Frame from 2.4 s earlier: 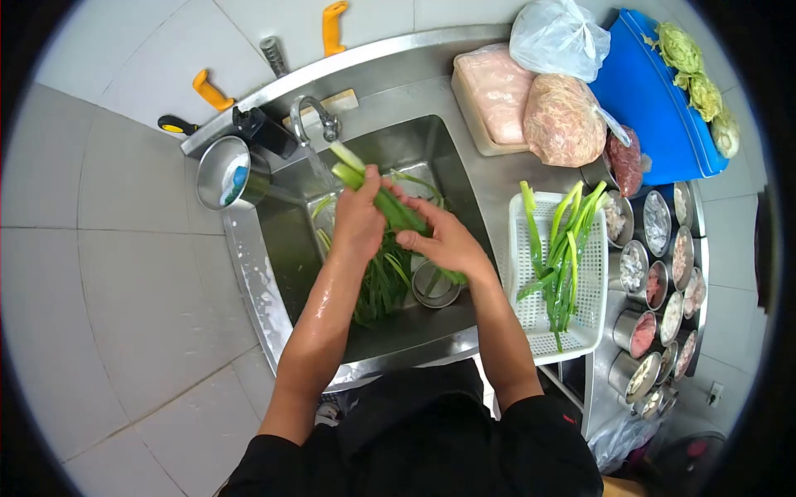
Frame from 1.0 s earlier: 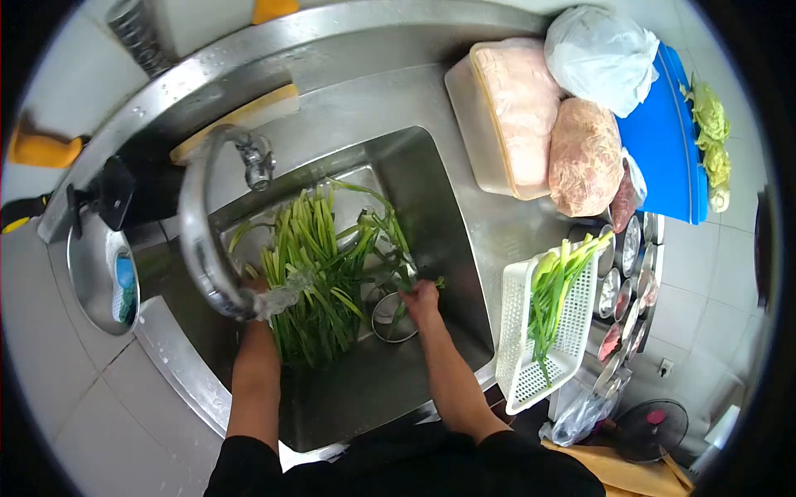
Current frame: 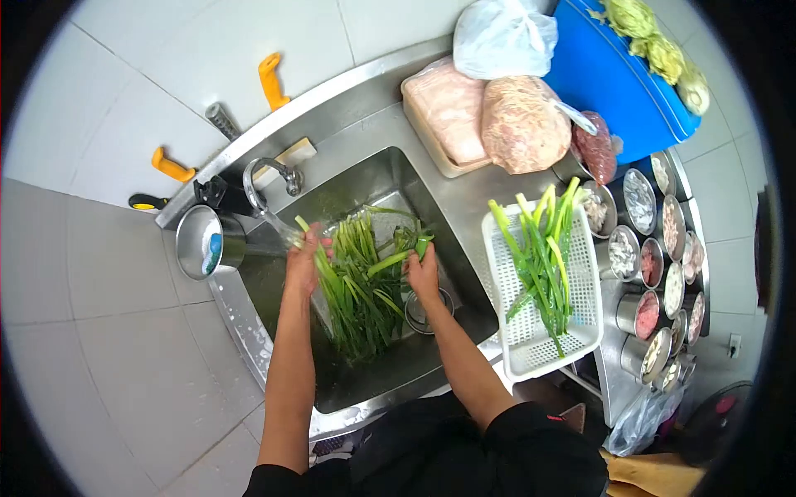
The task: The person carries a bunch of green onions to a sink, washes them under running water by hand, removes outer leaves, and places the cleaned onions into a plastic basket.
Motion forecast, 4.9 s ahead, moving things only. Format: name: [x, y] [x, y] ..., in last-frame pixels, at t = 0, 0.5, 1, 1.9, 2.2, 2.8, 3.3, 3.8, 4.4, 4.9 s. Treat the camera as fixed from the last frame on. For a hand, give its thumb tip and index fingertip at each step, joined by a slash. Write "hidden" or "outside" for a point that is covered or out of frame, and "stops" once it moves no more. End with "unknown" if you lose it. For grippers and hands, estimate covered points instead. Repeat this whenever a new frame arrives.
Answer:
bunch of green onions: [323, 263] [335, 260] [331, 244] [233, 256] [232, 268] [276, 301] [291, 262] [238, 285] [302, 301] [259, 282]
green onion leaf piece: [398, 257] [486, 267] [617, 280] hidden hidden hidden hidden hidden hidden hidden
left hand: [313, 233]/[316, 226] [297, 218]/[296, 209] [286, 202]/[296, 198] [166, 240]/[188, 247] [139, 262]/[160, 260] [274, 278]/[278, 278] [285, 236]/[288, 239] [221, 269]/[222, 267] [299, 270]/[300, 271] [245, 261]/[243, 260]
right hand: [413, 253]/[416, 245] [416, 291]/[428, 252] [602, 277]/[611, 240] [307, 271]/[315, 273] [347, 264]/[358, 274] [350, 287]/[359, 282] [322, 260]/[322, 261] [377, 260]/[384, 254] [341, 264]/[340, 258] [358, 281]/[362, 287]

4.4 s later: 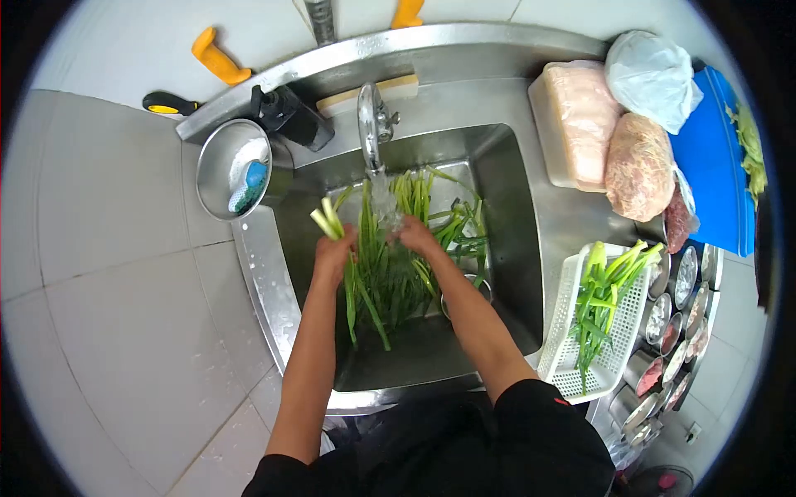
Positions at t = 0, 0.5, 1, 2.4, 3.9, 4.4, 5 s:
bunch of green onions: [348, 267] [307, 240] [296, 276] [332, 262] [386, 261] [302, 225] [329, 272]
left hand: [355, 231]/[352, 229] [304, 218]/[299, 213] [288, 252]/[288, 250] [330, 233]/[325, 227] [401, 228]/[395, 197] [259, 184]/[252, 173] [358, 226]/[332, 192]
right hand: [393, 228]/[393, 220] [417, 259]/[418, 265] [413, 218]/[421, 215] [419, 204]/[426, 205] [407, 218]/[386, 221] [423, 260]/[412, 251] [390, 223]/[388, 226]

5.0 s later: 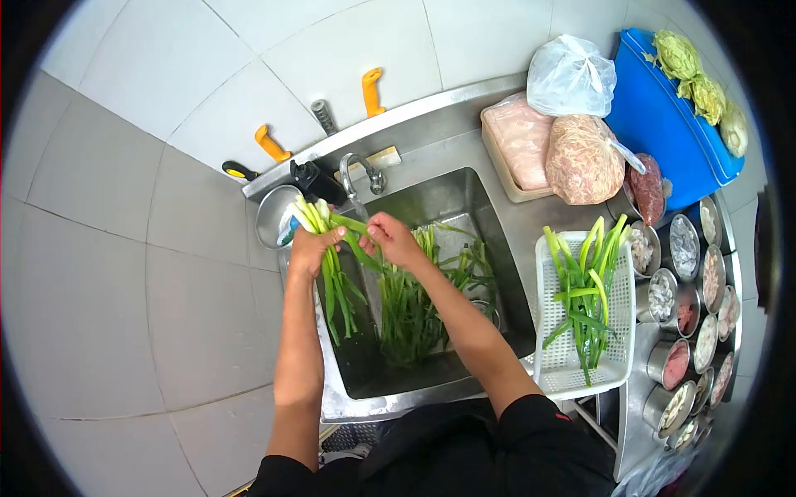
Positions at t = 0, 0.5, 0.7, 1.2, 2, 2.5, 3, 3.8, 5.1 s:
bunch of green onions: [331, 258] [347, 262] [342, 267] [337, 267] [323, 231] [333, 249] [616, 268] hidden hidden
bunch of green onions: hidden hidden hidden hidden hidden hidden hidden [391, 296] [385, 263]
left hand: [344, 226]/[332, 212] [369, 245]/[365, 231] [365, 249]/[363, 236] [356, 239]/[352, 228] [294, 205]/[294, 202] [297, 207]/[300, 203] [636, 212]/[631, 210] [380, 298]/[376, 302] [378, 236]/[380, 226]
right hand: [367, 229]/[367, 232] [430, 209]/[427, 209] [454, 195]/[454, 190] [408, 206]/[420, 198] [399, 252]/[404, 260] [465, 247]/[477, 241] [590, 372]/[629, 308] [421, 329]/[424, 314] [380, 218]/[376, 221]

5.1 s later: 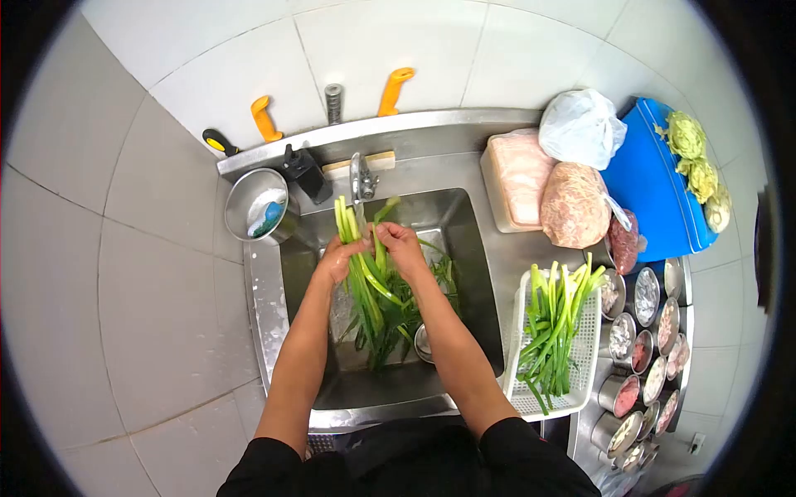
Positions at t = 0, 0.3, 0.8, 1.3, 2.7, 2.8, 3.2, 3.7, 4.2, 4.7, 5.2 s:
bunch of green onions: [361, 271] [363, 271] [334, 281] [330, 257] [271, 237] [280, 241] [311, 240] [315, 238] [336, 243] [373, 255] [314, 253]
single green onion: hidden hidden hidden hidden hidden hidden hidden hidden [402, 247] [572, 346] [562, 358]
left hand: [369, 246]/[370, 235] [380, 255]/[376, 240] [348, 265]/[343, 250] [355, 227]/[352, 219] [268, 189]/[259, 191] [291, 195]/[276, 197] [354, 202]/[337, 205] [331, 188]/[320, 192] [348, 192]/[343, 198] [384, 218]/[387, 216] [342, 217]/[338, 207]
right hand: [376, 228]/[370, 230] [378, 235]/[376, 234] [378, 209]/[373, 215] [380, 223]/[371, 228] [426, 263]/[425, 267] [426, 264]/[438, 261] [367, 270]/[363, 254] [381, 259]/[363, 244] [398, 253]/[403, 257] [561, 333]/[581, 320] [354, 228]/[353, 236]

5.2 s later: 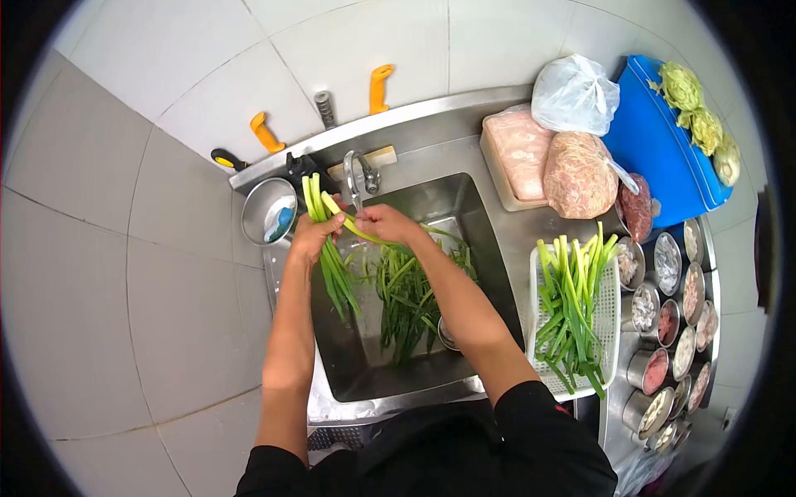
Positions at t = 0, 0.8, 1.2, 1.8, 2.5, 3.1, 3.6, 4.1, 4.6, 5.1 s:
bunch of green onions: [328, 251] [334, 261] [382, 266] [383, 267] [423, 274] [345, 254] [353, 258] [353, 264] [350, 261] [369, 276]
single green onion: hidden hidden [553, 297] [578, 298] [469, 267] [393, 238] [398, 248] [391, 254] [383, 245] [421, 260]
left hand: [344, 212]/[340, 204] [330, 227]/[323, 213] [393, 224]/[391, 214] [396, 232]/[390, 224] [450, 235]/[443, 229] [361, 225]/[360, 225] [372, 228]/[370, 226] [372, 222]/[370, 223] [366, 218]/[361, 219] [383, 226]/[382, 228]
right hand: [357, 222]/[358, 229] [443, 254]/[457, 245] [548, 306]/[562, 284] [574, 281]/[576, 271] [462, 248]/[459, 234] [373, 233]/[371, 228] [386, 245]/[379, 227] [380, 239]/[379, 226] [372, 229]/[371, 216] [409, 263]/[397, 234]

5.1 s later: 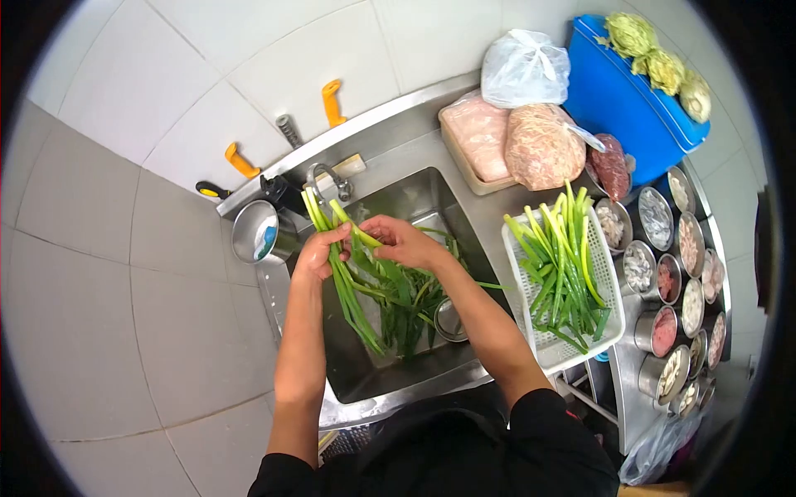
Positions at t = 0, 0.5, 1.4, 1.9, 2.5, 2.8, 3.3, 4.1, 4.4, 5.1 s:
bunch of green onions: [342, 273] [350, 272] [323, 255] [318, 258] [320, 249] [349, 256] [368, 249] [331, 255] [342, 248] [310, 233]
single green onion: [386, 251] [616, 254] hidden hidden hidden hidden hidden hidden hidden hidden
left hand: [347, 226]/[348, 228] [351, 230]/[351, 227] [312, 233]/[317, 222] [323, 223]/[320, 227] [312, 211]/[311, 216] [339, 213]/[344, 216] [353, 228]/[354, 212] [324, 225]/[324, 218] [319, 217]/[318, 208] [280, 210]/[280, 206]
right hand: [374, 256]/[360, 231] [598, 300]/[607, 227] [341, 237]/[343, 237] [333, 235]/[336, 239] [385, 206]/[381, 209] [372, 245]/[369, 228] [461, 249]/[466, 228] [345, 227]/[345, 230] [354, 237]/[355, 234] [350, 228]/[348, 236]

